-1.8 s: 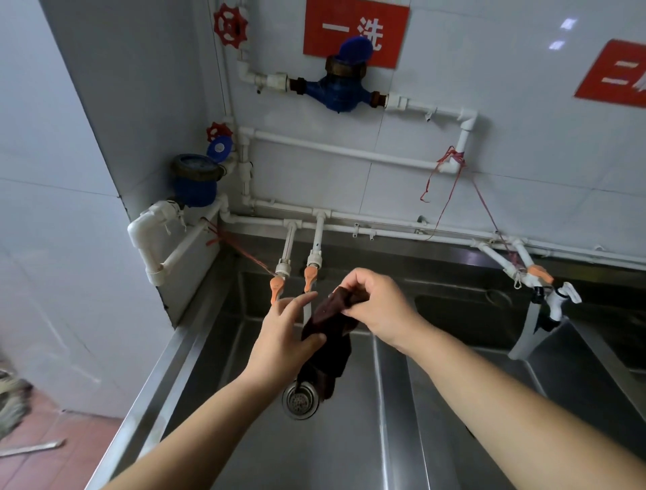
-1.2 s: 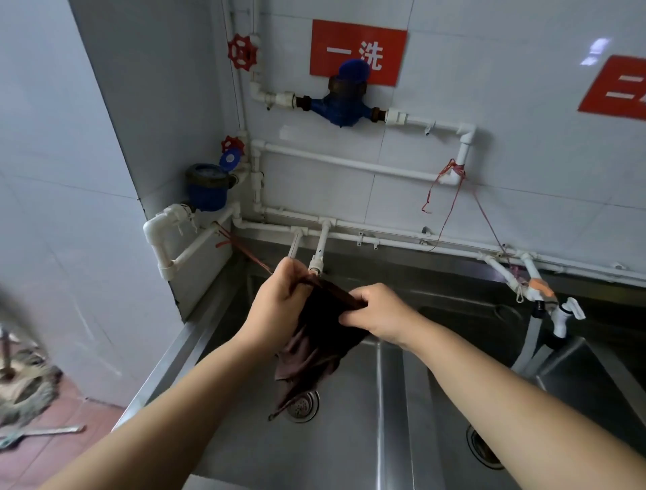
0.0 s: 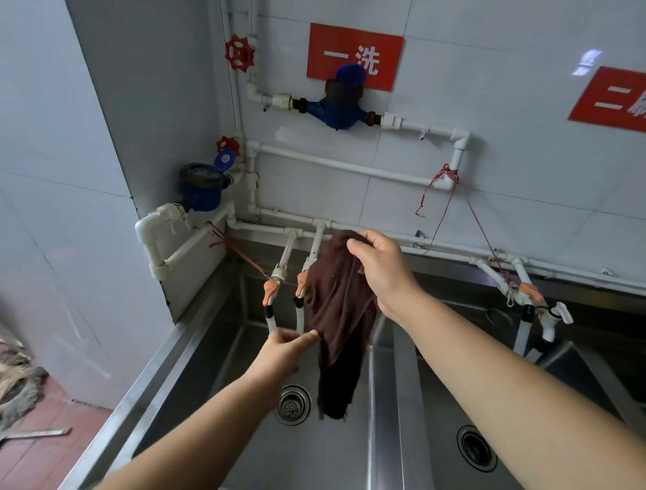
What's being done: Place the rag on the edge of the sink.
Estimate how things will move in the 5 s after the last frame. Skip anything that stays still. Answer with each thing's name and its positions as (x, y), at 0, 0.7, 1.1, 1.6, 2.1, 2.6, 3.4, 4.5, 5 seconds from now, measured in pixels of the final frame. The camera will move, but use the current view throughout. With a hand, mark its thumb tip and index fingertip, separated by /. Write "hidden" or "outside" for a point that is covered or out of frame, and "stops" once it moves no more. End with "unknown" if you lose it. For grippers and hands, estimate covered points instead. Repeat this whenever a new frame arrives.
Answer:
dark brown rag: (340, 313) (306, 328) (293, 330) (287, 349) (412, 422) outside outside outside outside
left hand: (314, 331)/(309, 344) (290, 303)/(311, 306) (289, 302)/(306, 308) (275, 330)/(281, 330) (386, 387)/(390, 387) outside outside outside outside
right hand: (347, 242)/(342, 246) (332, 313)/(330, 306) (316, 326)/(309, 316) (313, 333)/(315, 327) (438, 401)/(446, 409) outside outside outside outside

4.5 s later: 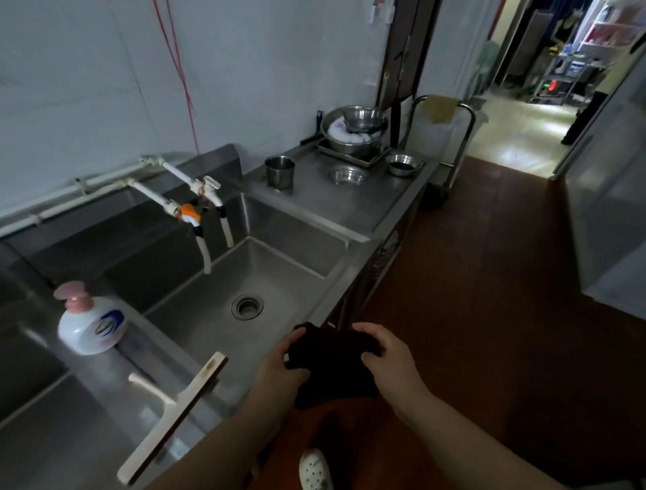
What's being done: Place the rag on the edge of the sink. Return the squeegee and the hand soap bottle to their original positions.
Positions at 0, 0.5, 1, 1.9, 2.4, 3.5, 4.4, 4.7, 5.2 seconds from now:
dark brown rag: (335, 364) (358, 248) (351, 221) (343, 226) stops
white squeegee: (172, 412) (172, 412) (172, 412) (172, 412) (172, 412) (182, 394) (102, 237) (105, 243) (105, 248)
left hand: (307, 379)/(307, 330) (338, 253)/(338, 230) (347, 230)/(333, 216) (341, 237)/(325, 232) (296, 246)/(289, 239) (118, 449)/(104, 438) (26, 245)/(20, 228) (12, 256)/(8, 239) (7, 269)/(2, 251)
right hand: (364, 355)/(349, 328) (378, 240)/(368, 229) (363, 208)/(352, 200) (353, 214)/(337, 209) (308, 219)/(297, 224) (182, 363)/(176, 363) (100, 212)/(97, 216) (105, 221)/(101, 225) (109, 227)/(104, 230)

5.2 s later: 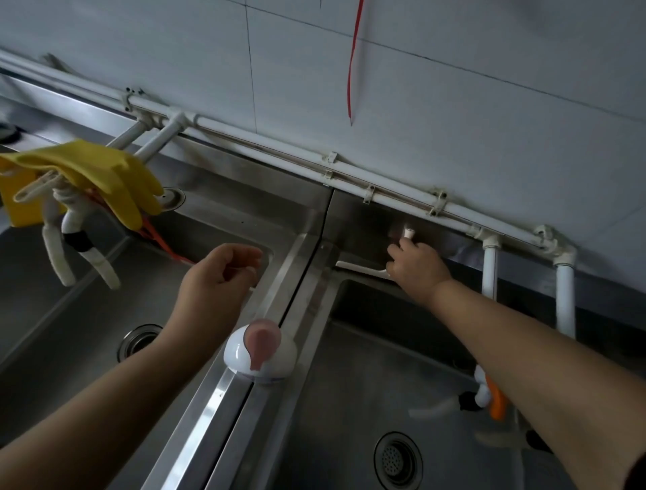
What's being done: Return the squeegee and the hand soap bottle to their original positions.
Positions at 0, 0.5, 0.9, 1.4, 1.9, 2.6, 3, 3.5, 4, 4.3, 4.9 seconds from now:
white squeegee: (378, 271) (378, 273) (381, 274) (392, 275) stops
white soap bottle with pink pump: (260, 352) (260, 352) (260, 352) (263, 350) (300, 405) outside (606, 357) (595, 343) (636, 361) (632, 358) (632, 358)
left hand: (251, 270)/(263, 255) (260, 271)/(272, 258) (252, 280)/(263, 266) (186, 334)/(196, 321) (208, 417)/(225, 407) outside outside outside outside outside unknown
right hand: (400, 271)/(394, 267) (401, 275)/(392, 267) (400, 276)/(389, 263) (232, 343)/(266, 325) (303, 439)/(322, 441) outside outside outside outside outside outside

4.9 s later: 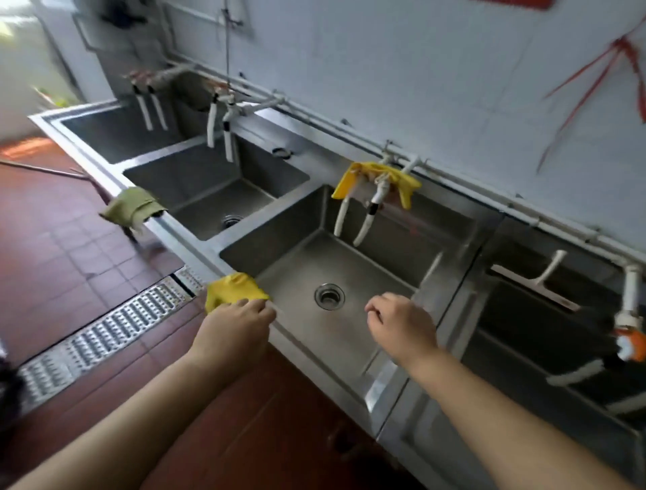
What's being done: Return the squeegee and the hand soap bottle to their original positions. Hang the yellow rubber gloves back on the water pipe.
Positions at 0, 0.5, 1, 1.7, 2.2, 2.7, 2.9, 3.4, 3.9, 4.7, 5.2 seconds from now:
yellow rubber glove: (233, 291) (233, 291) (244, 316) (236, 256) (233, 203) (249, 178) (260, 182) (277, 224) (316, 273) (504, 450) outside
yellow rubber glove: (376, 177) (376, 177) (376, 177) (376, 177) (370, 172) (319, 156) (276, 190) (285, 218) (339, 284) outside outside
left hand: (254, 348)/(260, 335) (183, 302)/(188, 295) (231, 266)/(229, 259) (227, 206)/(229, 201) (225, 157)/(226, 146) (234, 135)/(236, 124) (248, 141)/(251, 129) (274, 180)/(277, 175) (336, 239)/(342, 234) (533, 424)/(560, 415) outside
right hand: (373, 306)/(368, 307) (269, 267)/(267, 271) (292, 224)/(289, 231) (330, 188)/(328, 191) (359, 146)/(352, 161) (310, 127)/(307, 129) (273, 145)/(270, 145) (283, 187)/(295, 182) (358, 256)/(375, 226) outside outside

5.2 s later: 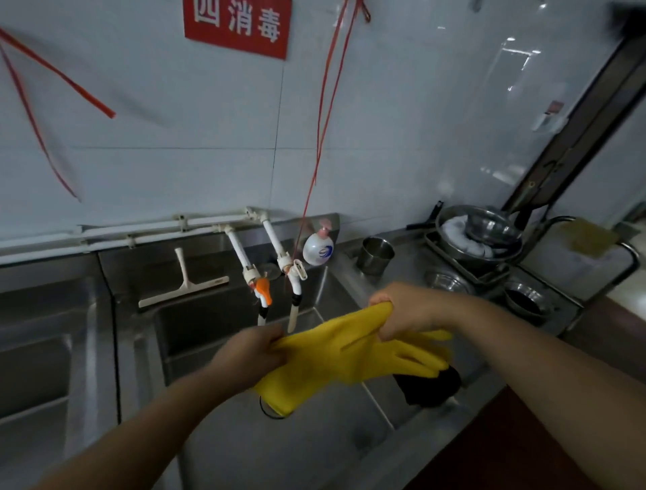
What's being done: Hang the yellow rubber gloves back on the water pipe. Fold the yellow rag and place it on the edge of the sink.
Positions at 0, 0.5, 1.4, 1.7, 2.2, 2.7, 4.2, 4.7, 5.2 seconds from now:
yellow rubber glove: (333, 359) (312, 231) (307, 247) (302, 250) (303, 248) (292, 235) stops
yellow rubber glove: (368, 354) (329, 236) (314, 243) (310, 240) (308, 241) (297, 232) stops
left hand: (289, 353)/(288, 349) (266, 195)/(267, 193) (299, 211)/(296, 207) (288, 209)/(295, 212) (296, 208)/(301, 219) (283, 207)/(292, 211) unknown
right hand: (379, 337)/(380, 325) (344, 233)/(346, 222) (328, 252)/(326, 243) (317, 252)/(316, 246) (318, 261)/(320, 244) (327, 241)/(323, 227) unknown

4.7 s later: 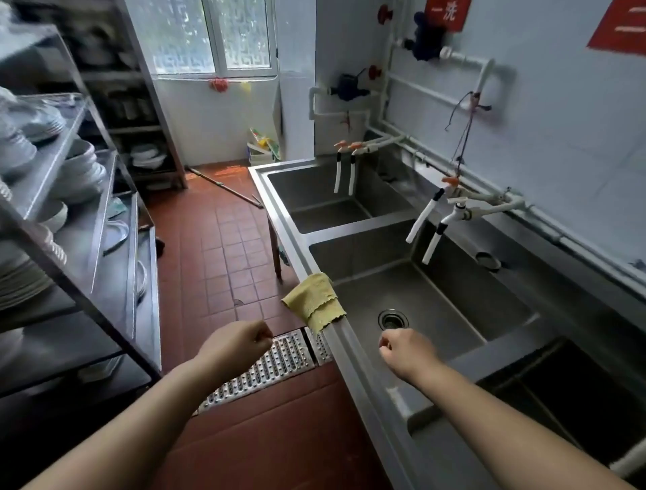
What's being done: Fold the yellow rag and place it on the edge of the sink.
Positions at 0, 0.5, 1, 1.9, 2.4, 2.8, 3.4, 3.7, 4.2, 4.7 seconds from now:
pale yellow rag: (315, 301) (314, 303) (316, 318) (362, 315) (403, 340) (554, 424) outside outside outside hidden
left hand: (271, 336)/(272, 334) (290, 281)/(293, 280) (309, 269)/(311, 268) (357, 264)/(363, 258) (395, 311)/(422, 298) (446, 398)/(447, 392) (615, 469)/outside outside outside unknown
right hand: (383, 342)/(378, 346) (366, 306)/(360, 310) (334, 306)/(335, 305) (402, 293)/(408, 287) (473, 309)/(465, 318) (610, 370)/(607, 392) outside outside unknown

